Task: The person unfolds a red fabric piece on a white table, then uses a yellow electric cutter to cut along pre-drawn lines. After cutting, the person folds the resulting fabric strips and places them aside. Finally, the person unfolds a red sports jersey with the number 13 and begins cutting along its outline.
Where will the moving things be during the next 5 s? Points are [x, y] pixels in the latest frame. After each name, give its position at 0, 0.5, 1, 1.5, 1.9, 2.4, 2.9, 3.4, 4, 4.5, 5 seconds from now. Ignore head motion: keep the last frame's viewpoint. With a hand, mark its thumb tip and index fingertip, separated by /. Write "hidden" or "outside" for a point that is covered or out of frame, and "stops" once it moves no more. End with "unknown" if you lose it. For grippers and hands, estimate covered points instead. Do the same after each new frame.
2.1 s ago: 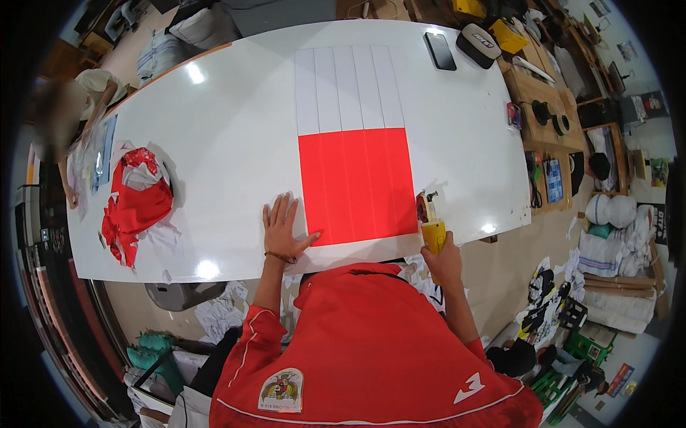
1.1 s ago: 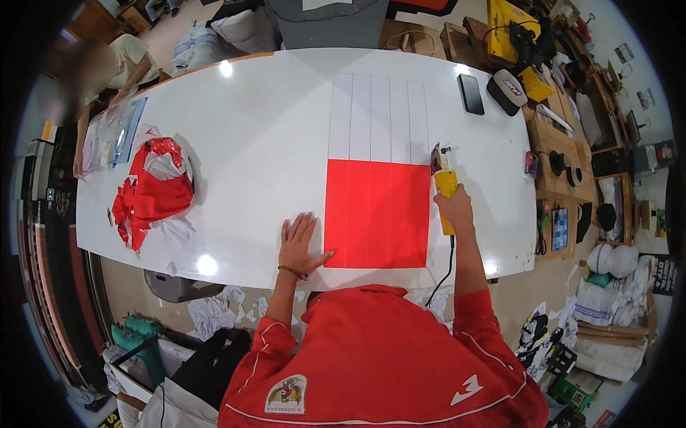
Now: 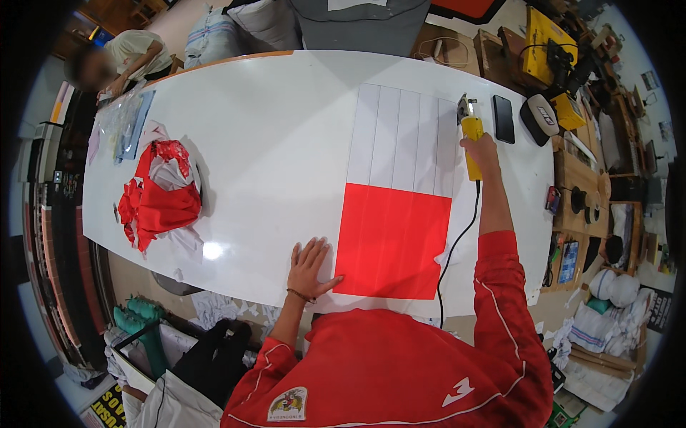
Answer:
yellow electric rotary cutter: [472, 129] [475, 129] [480, 261] [465, 290] [442, 302] [435, 321] [433, 308] [433, 304] [431, 288] [428, 263] [421, 230]
red and white lined fabric panel: [398, 192] [398, 192] [396, 197] [356, 170] [350, 192] stops
left hand: [340, 277]/[326, 246] [345, 288]/[340, 251] [380, 163]/[369, 132] [333, 192]/[312, 160] [356, 282]/[343, 248] [347, 286]/[328, 255] [345, 288]/[321, 260] [345, 288]/[323, 261] stops
right hand: [462, 143]/[478, 141] [466, 140]/[473, 140] [472, 273]/[475, 267] [455, 304]/[459, 296] [434, 317]/[443, 306] [424, 335]/[443, 324] [425, 320]/[441, 311] [425, 318]/[442, 309] [424, 303]/[441, 293] [421, 279]/[438, 267] [414, 248]/[433, 236]

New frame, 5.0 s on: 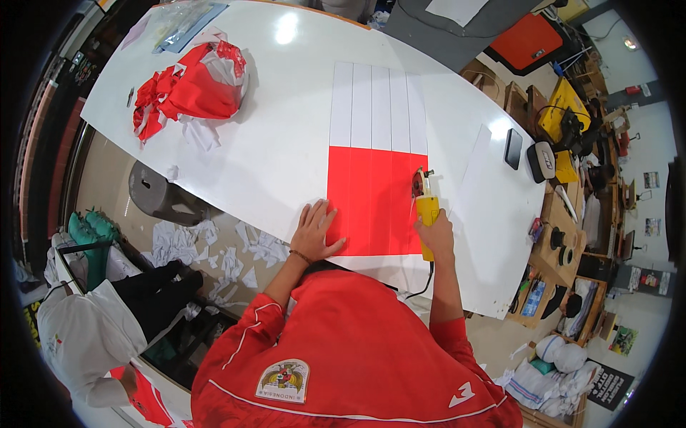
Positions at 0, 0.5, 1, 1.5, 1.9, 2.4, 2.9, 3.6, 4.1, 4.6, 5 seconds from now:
yellow electric rotary cutter: [427, 209] [427, 175] [426, 151] [425, 125] [424, 103] [422, 83] [455, 156] [403, 305] [404, 293] [407, 283] [408, 269]
right hand: [417, 222]/[434, 218] [417, 188]/[436, 185] [416, 163]/[435, 161] [416, 139]/[434, 135] [415, 116]/[432, 114] [415, 95]/[431, 95] [446, 173]/[451, 161] [392, 319]/[408, 307] [394, 304]/[406, 297] [397, 293]/[408, 289] [399, 280]/[410, 277]

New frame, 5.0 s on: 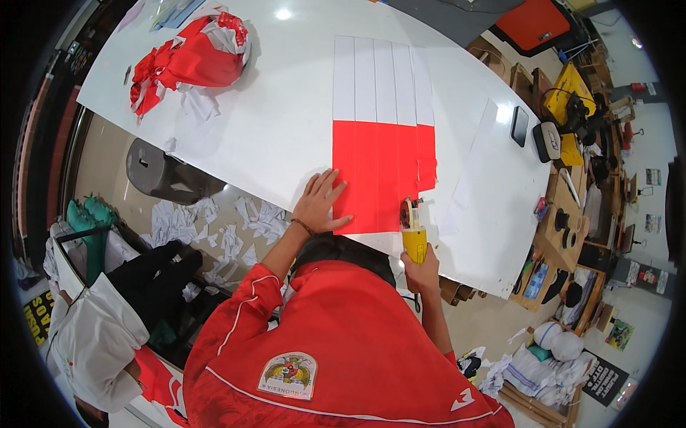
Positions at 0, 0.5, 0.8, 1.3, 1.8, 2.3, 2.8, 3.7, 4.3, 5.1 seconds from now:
yellow electric rotary cutter: [414, 242] [417, 212] [417, 189] [418, 156] [416, 122] [412, 88] [410, 63] [446, 163] [393, 282] [394, 267]
right hand: [405, 253]/[417, 250] [408, 223]/[418, 222] [409, 200]/[419, 200] [410, 166]/[419, 167] [407, 131]/[417, 136] [403, 97]/[415, 103] [401, 69]/[412, 78] [438, 179]/[437, 170] [383, 297]/[398, 284] [382, 281]/[400, 275]

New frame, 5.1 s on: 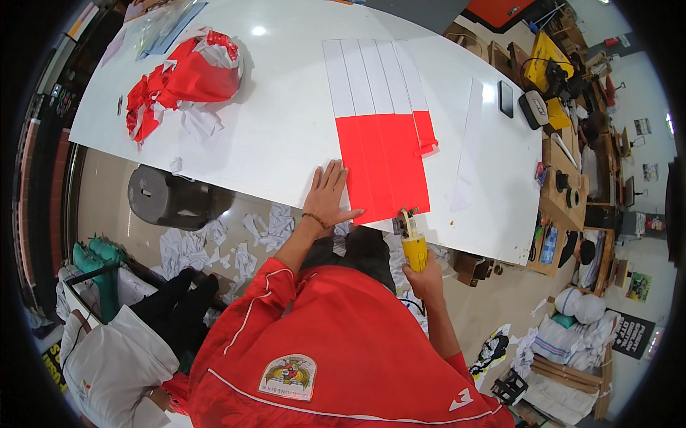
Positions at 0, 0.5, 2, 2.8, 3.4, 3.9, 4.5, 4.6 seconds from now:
yellow electric rotary cutter: [415, 250] [413, 236] [402, 137] [386, 74] [376, 45] [431, 115] [401, 263] [396, 266]
right hand: [406, 265]/[421, 257] [405, 251]/[420, 245] [392, 148]/[409, 146] [378, 88]/[394, 86] [371, 56]/[385, 58] [425, 132]/[427, 125] [392, 280]/[405, 271] [387, 282]/[403, 273]

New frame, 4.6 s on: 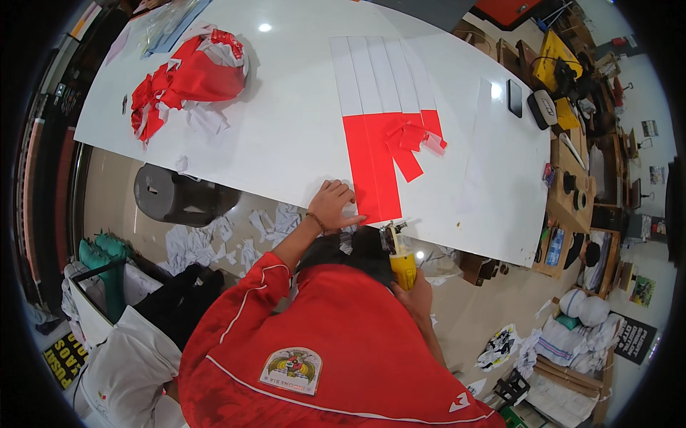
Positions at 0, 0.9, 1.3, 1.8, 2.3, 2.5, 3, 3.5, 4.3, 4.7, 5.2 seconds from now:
yellow electric rotary cutter: [402, 266] [402, 249] [400, 234] [399, 203] [396, 174] [395, 165] [391, 136] [385, 110] [374, 68] [371, 59] [367, 46]
left hand: [362, 218]/[350, 203] [365, 218]/[353, 203] [366, 218]/[354, 204] [369, 219]/[357, 199] [369, 219]/[361, 193] [369, 219]/[363, 193] stops
right hand: [393, 283]/[409, 273] [393, 264]/[412, 256] [393, 248]/[410, 242] [391, 220]/[410, 213] [387, 191]/[407, 184] [387, 182]/[406, 176] [383, 152]/[401, 148] [377, 125]/[396, 122] [368, 83]/[387, 81] [365, 73]/[385, 72] [361, 59]/[378, 60]

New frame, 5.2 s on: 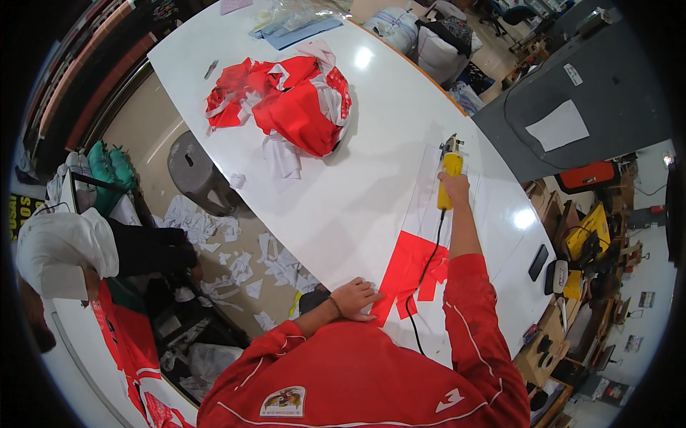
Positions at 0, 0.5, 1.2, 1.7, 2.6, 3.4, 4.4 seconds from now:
yellow electric rotary cutter: [451, 167] [490, 239] [477, 351] [491, 337] [497, 342] stops
red and white lined fabric panel: [421, 238] [421, 238] [423, 239] [435, 244] [428, 239] [423, 237] [350, 178]
white fabric offcut strip: [507, 271] [507, 271] [507, 271] [507, 271] [314, 330] hidden hidden
red and white fabric strip: [467, 254] [467, 254] [467, 254] [468, 256] [465, 251] [448, 280] [447, 305]
left hand: [374, 317]/[383, 295] [374, 313]/[379, 289] [395, 277]/[393, 245] [440, 295]/[449, 267] [265, 323]/[258, 312] [400, 286]/[402, 268] [393, 350]/[418, 343]
right hand: [439, 175]/[452, 181] [483, 245]/[481, 242] [474, 351]/[468, 350] [485, 341]/[485, 340] [452, 316]/[459, 310] [431, 308]/[436, 297] [466, 271]/[472, 256]

